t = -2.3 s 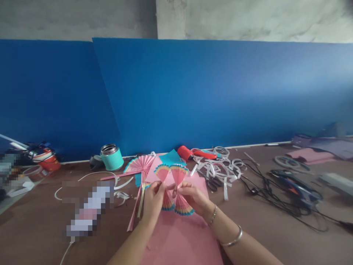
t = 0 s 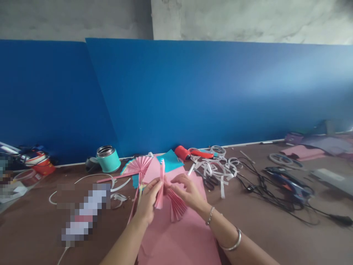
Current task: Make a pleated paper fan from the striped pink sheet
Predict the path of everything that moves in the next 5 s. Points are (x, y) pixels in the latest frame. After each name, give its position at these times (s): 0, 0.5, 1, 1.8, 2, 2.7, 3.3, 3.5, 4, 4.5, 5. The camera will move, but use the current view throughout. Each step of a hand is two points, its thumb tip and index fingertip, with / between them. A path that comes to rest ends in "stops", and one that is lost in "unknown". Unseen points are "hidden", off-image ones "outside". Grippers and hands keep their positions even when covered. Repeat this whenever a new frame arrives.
pleated pink paper with striped ends: (161, 184) (176, 188) (176, 183) (174, 180) (173, 178) (173, 177) (168, 179) (166, 180) (154, 199) (157, 203) (152, 196)
thin roll of white double-sided tape: hidden hidden hidden hidden hidden hidden hidden hidden (220, 171) (192, 164) (172, 180)
left hand: (165, 181)/(168, 181) (179, 194)/(181, 193) (172, 189)/(173, 186) (168, 186)/(168, 180) (164, 182)/(163, 178) (159, 185)/(164, 182) (156, 177)/(155, 175) (152, 176)/(152, 175) (149, 174)/(148, 176) (155, 176)/(157, 174) (162, 182)/(160, 175)
right hand: (172, 187)/(171, 185) (176, 182)/(178, 184) (184, 174)/(187, 175) (187, 171)/(190, 168) (188, 171)/(190, 167) (193, 177)/(195, 173) (184, 182)/(184, 179) (182, 186)/(179, 183) (213, 175)/(210, 174) (190, 173)/(187, 170) (176, 190)/(172, 194)

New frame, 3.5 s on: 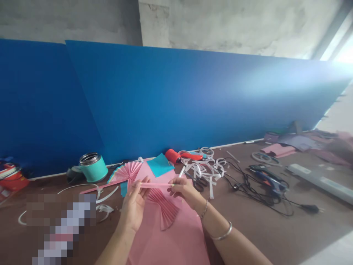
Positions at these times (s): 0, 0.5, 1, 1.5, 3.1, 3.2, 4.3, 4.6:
pleated pink paper with striped ends: (155, 185) (143, 207) (145, 211) (140, 204) (140, 198) (138, 197) (149, 201) (150, 201)
thin roll of white double-sided tape: hidden (209, 172) (181, 168) (161, 185) (170, 212) (170, 209) (164, 215) (164, 215)
left hand: (140, 182)/(140, 182) (137, 180)/(137, 183) (144, 182)/(146, 180) (151, 188)/(149, 181) (140, 184)/(144, 180) (137, 183)/(144, 180) (151, 189)/(158, 188) (151, 190)/(158, 189)
right hand: (172, 191)/(169, 187) (202, 176)/(200, 176) (179, 176)/(176, 173) (165, 196)/(161, 200) (165, 194)/(169, 196) (165, 198)/(168, 200) (156, 197)/(161, 203) (156, 196)/(162, 203)

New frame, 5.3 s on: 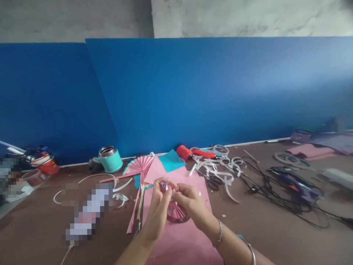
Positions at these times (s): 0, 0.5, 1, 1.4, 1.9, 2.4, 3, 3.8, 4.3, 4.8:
pleated pink paper with striped ends: (164, 194) (164, 195) (164, 192) (165, 192) (160, 190) (158, 189) stops
left hand: (170, 186)/(172, 185) (168, 186)/(171, 186) (160, 182)/(164, 182) (160, 182)/(163, 181) (151, 175)/(152, 175) (148, 173)/(149, 173) (147, 173)/(145, 173) (143, 171)/(142, 171) stops
right hand: (169, 191)/(174, 199) (168, 190)/(173, 198) (169, 190)/(163, 196) (169, 193)/(166, 200) (168, 198)/(170, 202) (167, 198)/(162, 206) (168, 203)/(177, 212) (167, 198)/(179, 215) stops

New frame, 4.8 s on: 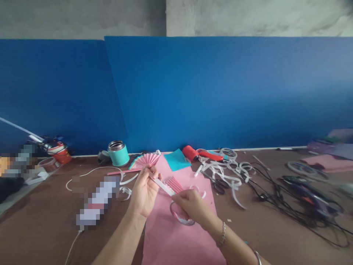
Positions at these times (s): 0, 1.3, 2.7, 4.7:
pleated pink paper with striped ends: (163, 185) (157, 188) (163, 178) (161, 177)
thin roll of white double-sided tape: (183, 212) (177, 211) (180, 205) (179, 208)
left hand: (150, 167)/(150, 166) (140, 167)/(147, 161) (169, 186)/(169, 172) (165, 188)/(165, 177)
right hand: (173, 196)/(184, 213) (170, 200)/(173, 214) (171, 190)/(173, 196) (176, 189)/(178, 196)

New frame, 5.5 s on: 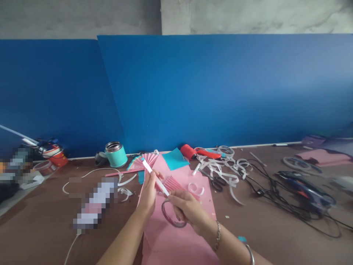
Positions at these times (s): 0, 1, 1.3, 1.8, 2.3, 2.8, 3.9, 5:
thin roll of white double-sided tape: (174, 212) (177, 210) (177, 210) (177, 210) (179, 208) (180, 206) (182, 204) (183, 198)
left hand: (155, 171)/(158, 177) (155, 168)/(155, 174) (154, 169)/(155, 173) (154, 170)/(156, 175) (153, 168)/(154, 174) (151, 172)/(155, 173) (151, 168)/(155, 167) (153, 171)/(152, 167)
right hand: (168, 197)/(171, 204) (168, 197)/(167, 202) stops

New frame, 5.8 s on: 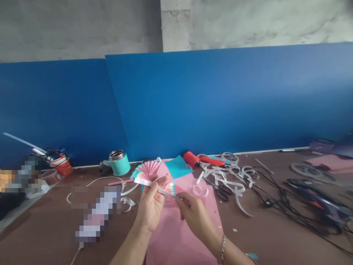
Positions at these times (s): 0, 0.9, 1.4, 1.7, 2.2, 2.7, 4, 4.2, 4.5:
pleated pink paper with striped ends: (155, 185) (156, 187) (158, 187) (159, 194) (155, 202) (155, 201) (168, 199) (168, 201) (169, 202)
thin roll of white double-sided tape: hidden hidden hidden (183, 211) (178, 217) (182, 217) (199, 176) stops
left hand: (159, 180)/(157, 176) (159, 180)/(156, 176) (158, 180)/(160, 175) (162, 190)/(170, 187) (161, 197)/(168, 194) (151, 191)/(155, 188) (162, 184)/(168, 183) (159, 183)/(165, 184) (157, 183)/(163, 183)
right hand: (177, 198)/(174, 202) (179, 203)/(174, 187) (180, 205)/(177, 186) (180, 202)/(176, 186) (180, 204)/(173, 189) (184, 196)/(178, 188) (176, 212)/(179, 220) (179, 215)/(178, 220) (181, 221)/(175, 220)

